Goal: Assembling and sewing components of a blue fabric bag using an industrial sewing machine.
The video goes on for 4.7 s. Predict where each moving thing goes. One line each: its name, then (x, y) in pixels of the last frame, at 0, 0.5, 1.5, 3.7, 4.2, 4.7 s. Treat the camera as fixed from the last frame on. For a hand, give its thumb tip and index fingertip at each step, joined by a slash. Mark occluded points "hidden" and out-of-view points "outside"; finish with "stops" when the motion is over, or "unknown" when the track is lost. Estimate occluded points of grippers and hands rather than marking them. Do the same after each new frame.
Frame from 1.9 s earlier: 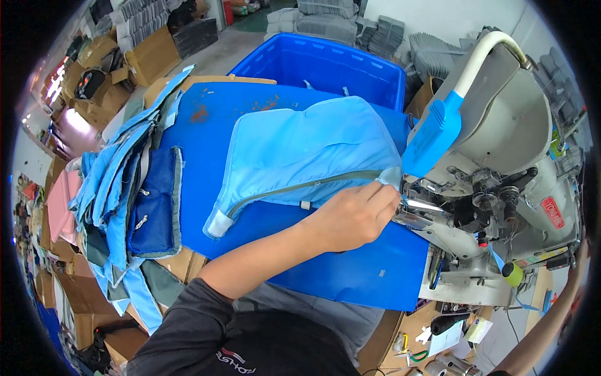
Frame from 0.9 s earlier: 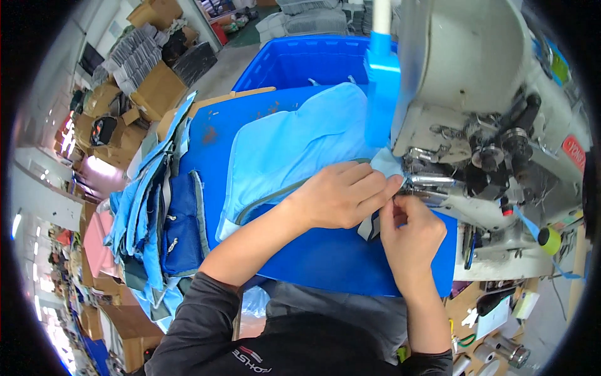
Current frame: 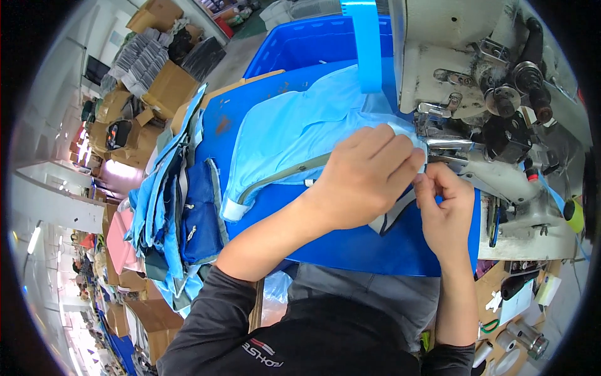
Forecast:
light blue fabric bag: (305, 132) (301, 131) (299, 129) (300, 131) (302, 128) (267, 218)
left hand: (398, 176)/(417, 155) (409, 178)/(424, 154) (405, 173)/(419, 154) (414, 154)/(419, 139) (297, 172)/(299, 142) (256, 181)/(283, 142)
right hand: (414, 174)/(419, 185) (419, 170)/(413, 177) (426, 161)/(422, 161) unknown

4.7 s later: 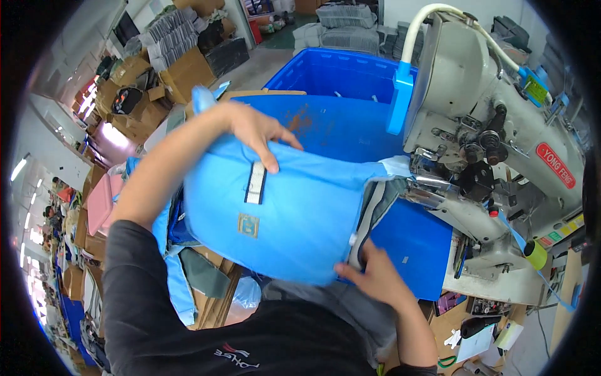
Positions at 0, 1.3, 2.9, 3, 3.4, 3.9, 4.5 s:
light blue fabric bag: (277, 211) (291, 212) (319, 207) (319, 207) (321, 215) (316, 226) (316, 224)
left hand: (277, 178)/(301, 154) (268, 261)/(276, 233) (387, 198)/(397, 179) (386, 202)/(399, 179) (393, 203)/(405, 181) (403, 217)/(410, 190) (386, 213)/(398, 195)
right hand: (340, 269)/(363, 235) (366, 240)/(370, 235) (397, 201)/(402, 216) (397, 202)/(402, 216) (404, 203)/(408, 202) (410, 204)/(409, 197) (404, 209)/(411, 201)

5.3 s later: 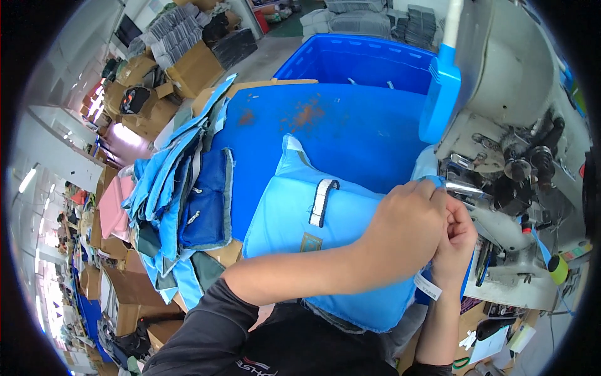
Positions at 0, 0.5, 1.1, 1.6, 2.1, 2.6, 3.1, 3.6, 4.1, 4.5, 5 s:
light blue fabric bag: (333, 237) (340, 244) (346, 237) (344, 243) (348, 236) (345, 230) (352, 242) (353, 235) (354, 229) (348, 222) (353, 217)
left hand: (437, 219)/(435, 204) (434, 225)/(437, 216) (439, 212)/(440, 201) (424, 216)/(429, 192) (408, 340)/(437, 316) (400, 304)/(408, 291) (421, 333)/(434, 305) (425, 321)/(437, 294) (424, 310)/(433, 293) (406, 303)/(419, 289) (399, 280)/(421, 257)
right hand: (432, 210)/(434, 196) (427, 219)/(428, 208) (434, 209)/(432, 199) (429, 242)/(432, 220) (433, 260)/(452, 220) (436, 218)/(445, 208) (435, 216)/(431, 209) (434, 222)/(430, 204) (431, 223)/(435, 199) (438, 220)/(437, 199) (435, 215)/(432, 196)

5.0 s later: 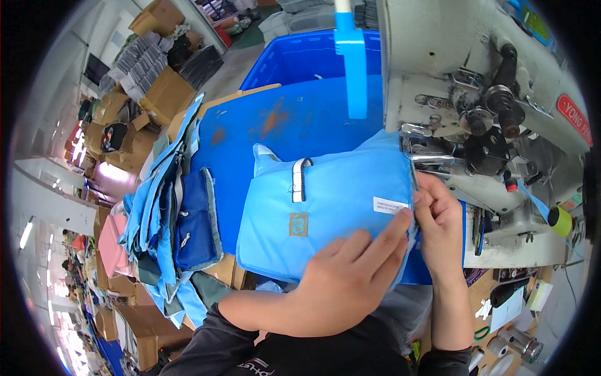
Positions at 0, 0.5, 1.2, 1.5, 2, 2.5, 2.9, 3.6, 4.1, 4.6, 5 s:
light blue fabric bag: (324, 211) (328, 219) (318, 197) (323, 200) (322, 199) (322, 176) (319, 166) (328, 176) (325, 173) (324, 173) (323, 208)
left hand: (384, 266)/(400, 239) (402, 268)/(417, 234) (390, 232)/(404, 204) (385, 248)/(404, 215) (385, 249)/(407, 210) (394, 209)/(407, 171) (384, 213)/(401, 180) (374, 210)/(393, 188) (386, 198)/(403, 172) (371, 197)/(395, 172) (388, 197)/(403, 160)
right hand: (411, 193)/(404, 175) (422, 190)/(412, 173) (407, 241)/(411, 240) (403, 245)/(413, 242) (414, 245)/(414, 222) (417, 204)/(413, 183) (408, 213)/(412, 198) (407, 220)/(414, 212) (400, 198)/(400, 191) (407, 188)/(409, 180) (406, 184)/(415, 192)

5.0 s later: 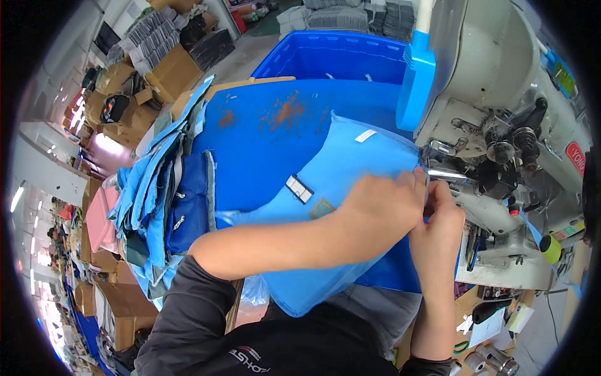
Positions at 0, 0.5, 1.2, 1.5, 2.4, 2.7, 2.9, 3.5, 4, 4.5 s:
light blue fabric bag: (333, 207) (343, 219) (354, 228) (358, 226) (361, 228) (358, 234) (355, 231) (358, 209) (360, 207) (362, 205)
left hand: (399, 204)/(417, 171) (398, 230)/(418, 185) (408, 229)/(412, 200) (417, 226)/(424, 203) (401, 351)/(404, 342) (321, 244)/(300, 210) (314, 241)/(311, 207) (318, 207)/(325, 188) (317, 211)/(323, 188) (320, 212)/(312, 190)
right hand: (416, 195)/(424, 203) (413, 188)/(415, 190) (420, 208)/(426, 202) (422, 196)/(419, 187) (412, 215)/(415, 214) (413, 222)/(414, 219) (424, 215)/(418, 214) (425, 205)/(423, 199) (519, 220)/(498, 219) (415, 215)/(415, 201)

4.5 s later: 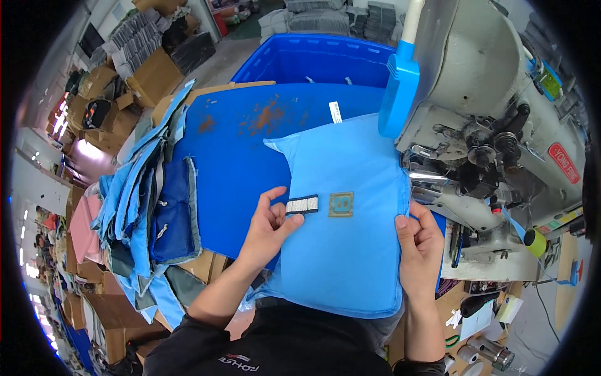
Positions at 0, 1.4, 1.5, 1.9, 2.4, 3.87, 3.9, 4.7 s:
light blue fabric bag: (345, 209) (352, 163) (353, 162) (347, 159) (345, 112) hidden hidden hidden
long gray-green and blue fabric strip: hidden hidden hidden hidden hidden (121, 175) (133, 164) (125, 89)
left hand: (303, 216)/(294, 194) (323, 149)/(315, 133) (329, 158)/(307, 135) (408, 223)/(399, 168) (368, 121)/(376, 110) (117, 207)/(109, 202) (120, 213)/(112, 206) unknown
right hand: (397, 217)/(398, 203) (435, 216)/(424, 213) (431, 230)/(423, 229) (405, 237)/(405, 232) (400, 233)/(403, 229) (393, 230)/(401, 222) (392, 230)/(401, 221) (230, 224)/(227, 135)

